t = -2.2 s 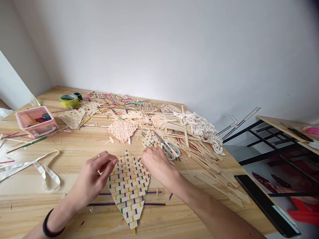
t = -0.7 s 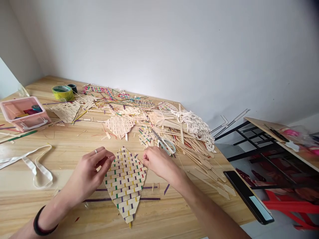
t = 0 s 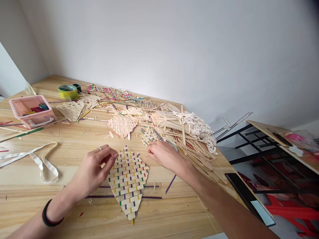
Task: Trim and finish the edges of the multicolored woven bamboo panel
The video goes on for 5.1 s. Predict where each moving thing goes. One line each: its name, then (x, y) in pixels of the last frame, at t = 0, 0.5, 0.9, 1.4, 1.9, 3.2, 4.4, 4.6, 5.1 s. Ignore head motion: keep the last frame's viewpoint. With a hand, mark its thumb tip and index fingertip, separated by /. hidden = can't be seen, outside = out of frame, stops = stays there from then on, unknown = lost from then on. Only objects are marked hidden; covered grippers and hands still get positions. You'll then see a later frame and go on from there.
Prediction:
thin beige thread: (118, 155) (117, 154) (118, 154) (122, 155) (123, 156) (114, 149) (117, 148) (125, 156) (133, 157)
left hand: (118, 155)/(117, 163) (117, 155)/(117, 162) (118, 155)/(118, 162) (120, 156)/(124, 159) (121, 158)/(125, 161) (113, 149)/(114, 153) (114, 150)/(115, 157) (122, 157)/(123, 165) (131, 158)/(133, 163)
right hand: (153, 152)/(153, 157) (152, 154)/(149, 158) (145, 151)/(143, 154) (125, 157)/(123, 158) (124, 156)/(123, 157) (118, 154)/(119, 153) (124, 140)/(125, 143) (133, 150)/(134, 146) (146, 151)/(145, 144)

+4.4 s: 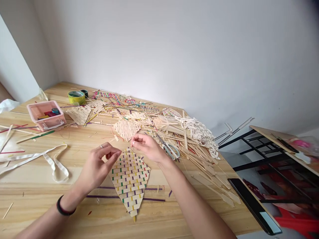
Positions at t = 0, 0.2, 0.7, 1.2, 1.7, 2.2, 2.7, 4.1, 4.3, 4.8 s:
thin beige thread: (124, 150) (131, 158) (138, 159) (139, 161) (139, 160) (139, 163) stops
small sewing needle: hidden hidden (149, 154) (142, 159) (140, 160) (140, 162) stops
left hand: (122, 152)/(122, 159) (128, 159)/(129, 166) (137, 159)/(138, 165) (138, 162)/(143, 163) (137, 162)/(143, 163) (135, 165)/(143, 167) (136, 165)/(143, 168) stops
right hand: (130, 143)/(131, 145) (139, 152)/(139, 149) (151, 153)/(149, 147) (144, 160)/(145, 159) (142, 161)/(140, 160) (141, 163)/(140, 163) stops

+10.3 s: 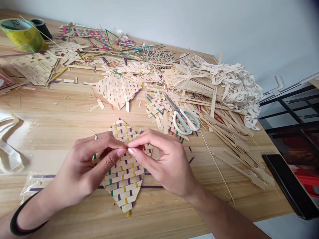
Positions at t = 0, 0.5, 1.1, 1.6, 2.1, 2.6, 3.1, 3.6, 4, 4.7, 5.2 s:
right hand: (131, 148)/(128, 150) (130, 148)/(127, 151) (131, 149)/(126, 152) (131, 148)/(127, 153) (132, 147)/(128, 150) (132, 148)/(127, 151) (132, 148)/(127, 151) (131, 148)/(127, 150) (131, 148)/(128, 150) (131, 147)/(129, 148) (130, 147)/(132, 144)

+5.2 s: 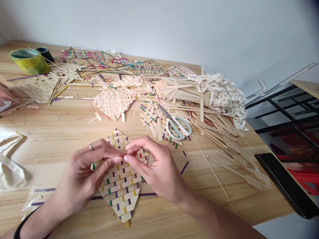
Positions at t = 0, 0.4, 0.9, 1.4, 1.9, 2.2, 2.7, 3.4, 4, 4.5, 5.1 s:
thin beige thread: (124, 156) (122, 152) (121, 155) (123, 161) (121, 152) (123, 152) (129, 152) (134, 140) (97, 164) (115, 170) (117, 167)
small sewing needle: (125, 155) (125, 153) (121, 157) (124, 160) (122, 151) (134, 140) (141, 139) (166, 114) (164, 123) hidden hidden
left hand: (118, 159)/(129, 162) (114, 155)/(125, 153) (118, 156)/(128, 161) (120, 162)/(129, 165) (108, 152)/(117, 151) (110, 156)/(118, 154) (116, 155)/(124, 156) (108, 159)/(113, 161) (38, 195)/(39, 141) (101, 165)/(105, 168) (110, 167)/(116, 174)
right hand: (126, 156)/(127, 153) (124, 155)/(126, 141) (118, 165)/(120, 154) (121, 160)/(123, 164) (138, 146)/(134, 153) (140, 141)/(139, 149) (143, 137)/(144, 134) (174, 119)/(164, 112) (171, 130)/(162, 117) (127, 171)/(132, 163) (118, 171)/(120, 170)

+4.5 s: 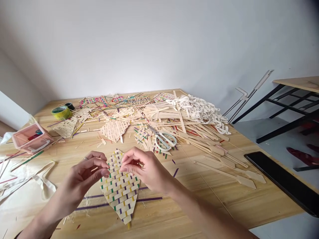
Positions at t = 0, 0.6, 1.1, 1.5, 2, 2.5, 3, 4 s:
left hand: (106, 167)/(109, 172) (112, 171)/(116, 177) (113, 177)/(119, 177) (112, 175)/(116, 175) (112, 170)/(117, 171) (112, 173)/(115, 170) (114, 173)/(117, 171) (115, 176)/(118, 173)
right hand: (120, 169)/(123, 165) (117, 174)/(118, 173) (116, 176)/(117, 174) (117, 176)/(116, 174) (122, 170)/(119, 172) (120, 172)/(118, 173) stops

